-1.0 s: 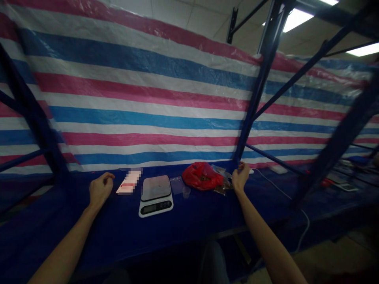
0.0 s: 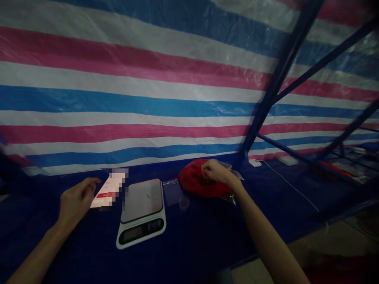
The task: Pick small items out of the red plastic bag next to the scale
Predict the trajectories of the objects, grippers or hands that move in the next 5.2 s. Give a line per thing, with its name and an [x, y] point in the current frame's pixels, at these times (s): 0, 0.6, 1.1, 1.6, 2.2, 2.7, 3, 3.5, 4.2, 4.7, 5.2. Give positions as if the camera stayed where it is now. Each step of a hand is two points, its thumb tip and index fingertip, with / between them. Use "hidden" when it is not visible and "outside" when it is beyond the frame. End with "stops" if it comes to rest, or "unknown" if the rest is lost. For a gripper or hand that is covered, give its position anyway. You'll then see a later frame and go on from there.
left hand: [90, 189]/[98, 182] [80, 189]/[92, 182] [83, 188]/[94, 182] stops
right hand: [208, 173]/[206, 178] [199, 182]/[198, 177] [201, 178]/[195, 180] [203, 171]/[199, 174] [200, 170]/[196, 172] [199, 173]/[197, 174] [200, 172]/[197, 174] [200, 172]/[198, 172] [203, 184]/[199, 183] [200, 173]/[197, 175] [203, 172]/[198, 174]

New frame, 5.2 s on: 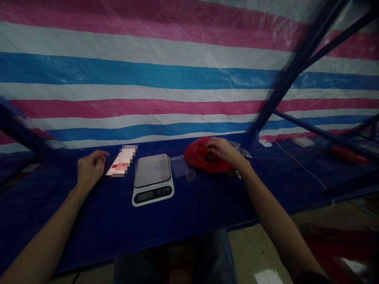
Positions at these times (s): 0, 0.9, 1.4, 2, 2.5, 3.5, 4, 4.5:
right hand: [210, 148]/[205, 151] [205, 159]/[202, 159] [204, 149]/[201, 149] [191, 174]/[189, 175] [191, 172]/[185, 174] [200, 175]/[197, 174] [201, 158]/[197, 159] [209, 155]/[202, 156]

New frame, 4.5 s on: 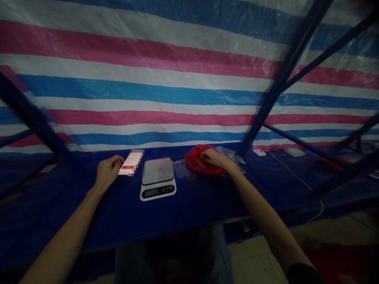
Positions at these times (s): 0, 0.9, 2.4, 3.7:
right hand: [207, 160]/[201, 161] [205, 153]/[202, 155] [188, 168]/[187, 165] [203, 160]/[197, 158]

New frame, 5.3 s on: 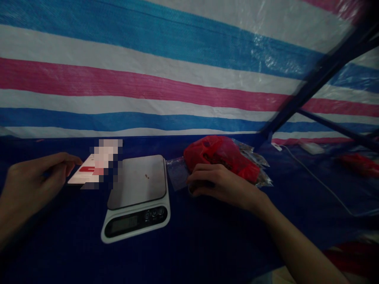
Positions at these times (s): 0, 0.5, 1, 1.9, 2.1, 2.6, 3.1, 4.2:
right hand: [193, 194]/[185, 187] [191, 192]/[183, 187] [211, 156]/[200, 154] [202, 189]/[199, 183] [198, 197]/[195, 191] [218, 162]/[215, 160] [215, 161]/[208, 161] [215, 154]/[209, 156]

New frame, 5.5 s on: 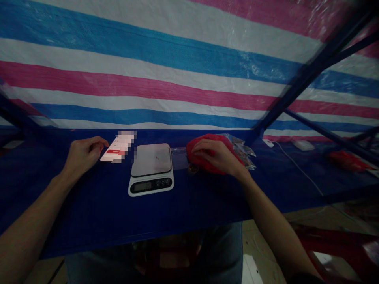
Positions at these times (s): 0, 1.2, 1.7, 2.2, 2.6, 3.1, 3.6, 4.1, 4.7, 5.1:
pinch of small brown pieces: hidden hidden hidden hidden hidden hidden hidden hidden [204, 149] [193, 168]
left hand: [99, 148]/[107, 146] [92, 147]/[103, 141] [72, 154]/[77, 140] [80, 159]/[79, 143] [81, 159]/[81, 143] [87, 151]/[86, 135] [95, 139]/[97, 129] [102, 140]/[102, 127] [106, 145]/[108, 128] [108, 145]/[111, 128]
right hand: [199, 152]/[194, 153] [204, 154]/[196, 152] [206, 153]/[195, 150] [207, 150]/[200, 151] [202, 154]/[192, 152] [204, 147]/[200, 148] [209, 145]/[207, 145] [193, 174]/[191, 173] [203, 150]/[200, 148] [196, 169]/[192, 163]

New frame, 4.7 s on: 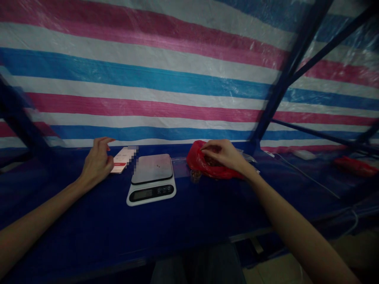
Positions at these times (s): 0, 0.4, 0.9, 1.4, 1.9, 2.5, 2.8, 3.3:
pinch of small brown pieces: [203, 151] [195, 171] hidden hidden hidden hidden hidden hidden
pinch of small brown pieces: hidden hidden hidden hidden [203, 159] [197, 173] [195, 173] hidden
left hand: [110, 157]/[115, 140] [112, 157]/[117, 140] [111, 159]/[118, 141] [108, 147]/[110, 145] [95, 147]/[96, 146] [90, 145]/[90, 145] [88, 146]/[89, 143] [91, 148]/[89, 146]
right hand: [203, 152]/[200, 152] [198, 171]/[194, 167] [206, 163]/[200, 162] [206, 153]/[208, 153] [202, 159]/[202, 158] [195, 172]/[195, 177] [194, 168]/[193, 169] [207, 161]/[202, 160]

